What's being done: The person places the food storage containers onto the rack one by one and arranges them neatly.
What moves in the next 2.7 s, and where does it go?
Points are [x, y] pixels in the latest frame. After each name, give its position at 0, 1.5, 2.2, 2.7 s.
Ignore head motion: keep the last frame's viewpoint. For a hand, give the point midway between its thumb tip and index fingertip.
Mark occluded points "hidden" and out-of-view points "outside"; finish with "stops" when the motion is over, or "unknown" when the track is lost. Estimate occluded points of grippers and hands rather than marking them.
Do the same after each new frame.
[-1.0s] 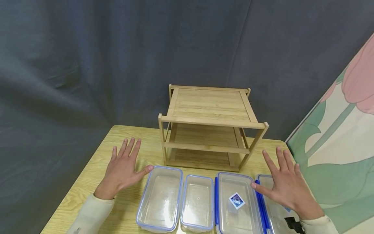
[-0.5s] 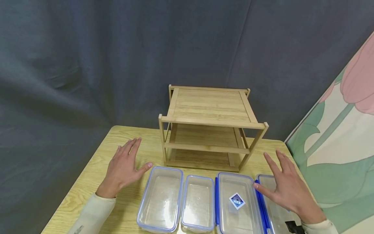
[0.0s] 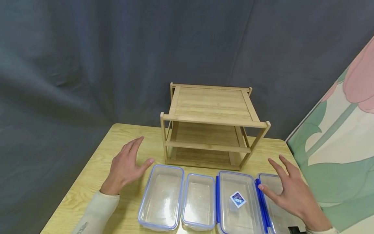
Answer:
left hand: [152, 148] [164, 142] [169, 137] [170, 136]
right hand: [268, 172] [285, 195] [291, 196] [297, 199]

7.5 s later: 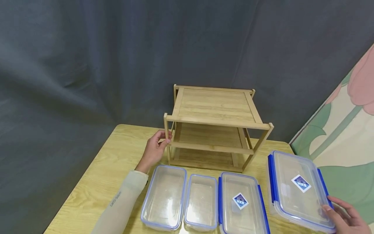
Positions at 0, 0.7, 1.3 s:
large clear food container with blue latches and diamond label: [299, 189] [308, 175] [315, 161]
right hand: [330, 197] [343, 187] [350, 175]

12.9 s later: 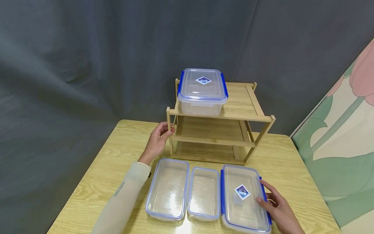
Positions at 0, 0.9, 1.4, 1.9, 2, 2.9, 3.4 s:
large clear food container with blue latches and diamond label: [245, 197] [245, 193] [246, 193] [247, 188] [248, 187] [260, 173] [265, 163]
right hand: [262, 189] [263, 186] [264, 183] [267, 178] [268, 177] [285, 162] [291, 153]

